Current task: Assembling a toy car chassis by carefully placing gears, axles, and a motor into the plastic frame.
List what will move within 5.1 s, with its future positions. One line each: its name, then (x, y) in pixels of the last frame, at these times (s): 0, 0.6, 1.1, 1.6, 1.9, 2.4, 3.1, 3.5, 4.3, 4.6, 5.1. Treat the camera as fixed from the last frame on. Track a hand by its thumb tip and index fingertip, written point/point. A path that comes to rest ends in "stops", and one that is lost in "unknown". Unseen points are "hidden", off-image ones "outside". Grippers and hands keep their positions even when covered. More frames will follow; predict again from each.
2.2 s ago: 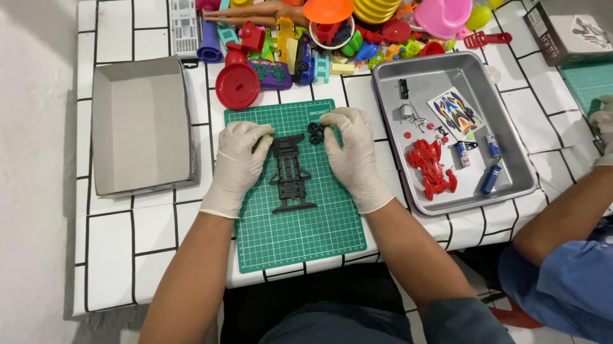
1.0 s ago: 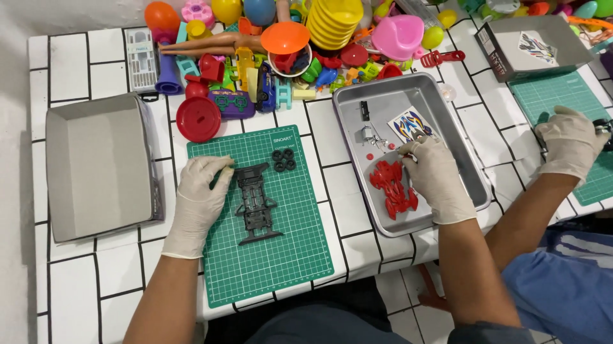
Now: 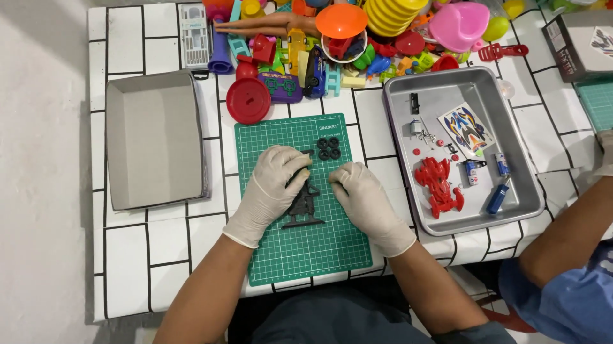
small silver motor with blue cap: (416, 127) (415, 128) (405, 130) (354, 195) (347, 185) (333, 169) (334, 172) (335, 173) (334, 177) stops
left hand: (310, 170)/(310, 163) (379, 172)/(375, 166) (375, 166)/(373, 159) (365, 216)/(360, 178) (361, 202)/(357, 176) (340, 179)/(336, 165) (341, 184)/(335, 170) (341, 186)/(336, 170) (338, 189)/(335, 175) (338, 189)/(335, 165) (338, 186)/(335, 177)
right hand: (336, 184)/(332, 180) (421, 126)/(425, 119) (408, 142)/(407, 116) (359, 203)/(357, 174) (364, 190)/(364, 166) (354, 187)/(346, 176) (353, 175)/(348, 172) (353, 177)/(348, 173) (339, 179)/(339, 180) (340, 180)/(340, 182) (336, 176)/(338, 179)

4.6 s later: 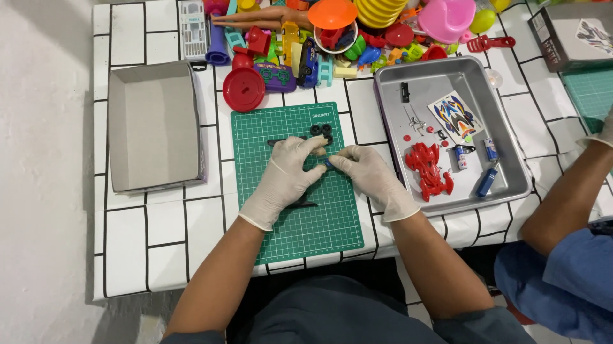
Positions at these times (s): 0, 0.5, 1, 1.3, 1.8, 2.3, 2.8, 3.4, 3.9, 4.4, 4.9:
small silver motor with blue cap: (328, 162) (324, 163) hidden hidden hidden hidden (331, 162) (294, 131) (298, 143) stops
tiny white pinion gear: hidden hidden hidden hidden hidden hidden hidden (303, 134) (304, 145) stops
left hand: (329, 170)/(325, 147) (330, 170)/(327, 161) (327, 172)/(324, 164) (329, 173)/(325, 164) (331, 171)/(325, 162) (332, 170)/(329, 160) (331, 171)/(327, 160) (297, 134)/(299, 122) (298, 144)/(303, 141) (300, 145)/(304, 141) (305, 145)/(301, 135)
right hand: (329, 160)/(330, 163) (326, 157)/(329, 162) (325, 161)/(330, 164) (328, 162)/(331, 164) (330, 160)/(332, 164) (329, 161)/(332, 166) (330, 144)/(330, 158) (296, 141)/(300, 120) (300, 150)/(302, 132) (300, 154)/(309, 133) (301, 147)/(303, 133)

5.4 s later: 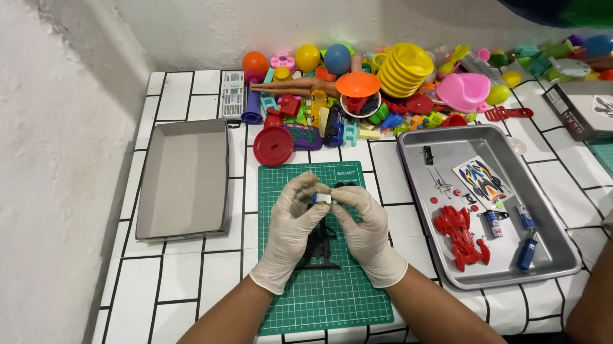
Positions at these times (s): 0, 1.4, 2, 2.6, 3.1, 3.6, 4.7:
small silver motor with blue cap: (322, 199) (324, 198) (321, 195) (355, 207) (346, 217) stops
tiny white pinion gear: (333, 202) (335, 202) (333, 198) (364, 213) (353, 224) stops
left hand: (334, 205)/(318, 176) (335, 205)/(327, 191) (329, 202)/(323, 188) (327, 207)/(324, 178) (312, 192)/(304, 169) (305, 187)/(300, 169) (306, 188)/(304, 169)
right hand: (330, 203)/(332, 192) (330, 205)/(333, 192) (325, 206)/(342, 178) (360, 217)/(362, 212) (354, 235)/(360, 219) (458, 205)/(462, 202) (453, 193)/(455, 191)

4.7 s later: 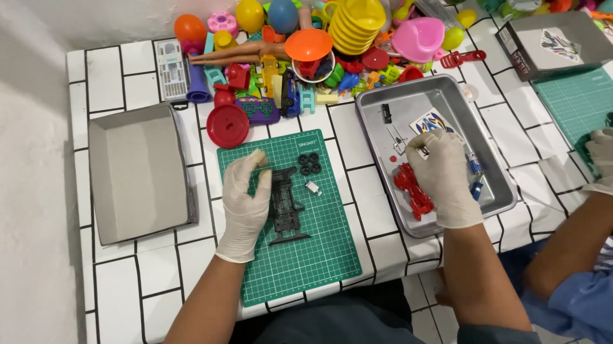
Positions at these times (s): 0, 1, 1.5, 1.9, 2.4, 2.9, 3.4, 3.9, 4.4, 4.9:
left hand: (267, 170)/(261, 152) (287, 240)/(285, 231) (294, 237)/(284, 234) (288, 229)/(282, 230) (290, 237)/(268, 194) (289, 234)/(265, 196) (287, 233)/(260, 197) (288, 236)/(266, 197) stops
right hand: (410, 150)/(412, 148) (300, 224)/(292, 215) (297, 235)/(297, 232) (297, 229)/(295, 228) (302, 220)/(300, 217) (298, 220)/(297, 217) (298, 222)/(297, 221) (299, 222)/(299, 219) (296, 222)/(296, 221) (295, 230)/(284, 211)

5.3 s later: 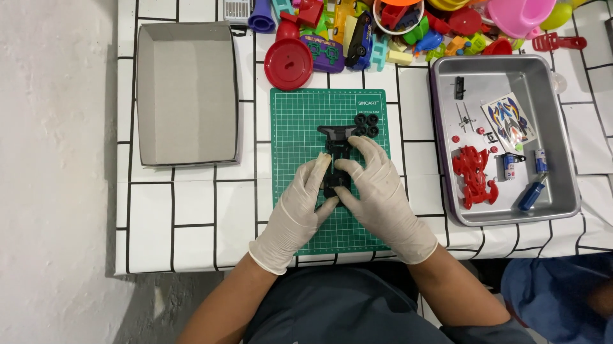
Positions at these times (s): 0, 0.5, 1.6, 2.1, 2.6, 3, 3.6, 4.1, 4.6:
black plastic car chassis: (336, 165) (335, 162) (340, 164) (343, 165) (362, 173) stops
small metal terminal clip: (466, 120) (466, 120) (466, 120) (466, 120) (466, 120) (466, 120) (466, 120) (421, 136) (368, 155)
left hand: (335, 198)/(326, 147) (335, 194)/(327, 154) (340, 195)/(330, 163) (340, 193)/(329, 163) (345, 194)/(333, 163) (339, 173)/(330, 147) (331, 141)/(329, 115) (350, 146)/(349, 122) (376, 168)/(372, 162)
right hand: (339, 186)/(338, 164) (344, 199)/(338, 169) (341, 203)/(340, 188) (348, 197)/(343, 182) (365, 210)/(361, 191) (468, 164)/(469, 146) (473, 123)/(473, 116) (457, 140)/(452, 130) (383, 170)/(379, 163)

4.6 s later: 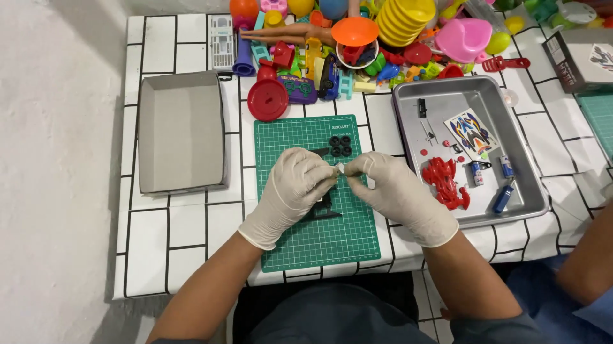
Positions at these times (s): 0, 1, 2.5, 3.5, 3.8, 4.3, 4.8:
black plastic car chassis: (323, 195) (323, 195) (315, 183) (310, 186) (310, 185) (314, 186) (316, 184)
small metal terminal clip: (339, 171) (328, 177) (314, 162) hidden hidden hidden hidden
left hand: (338, 178)/(335, 173) (327, 184)/(330, 183) (310, 160)/(309, 157) (304, 171)/(304, 158) (304, 172)/(304, 164) stops
right hand: (349, 182)/(344, 176) (329, 180)/(328, 164) (320, 165)/(319, 160) (318, 170)/(321, 168) (320, 170)/(322, 170) (319, 173)/(319, 168) (350, 168)/(345, 159)

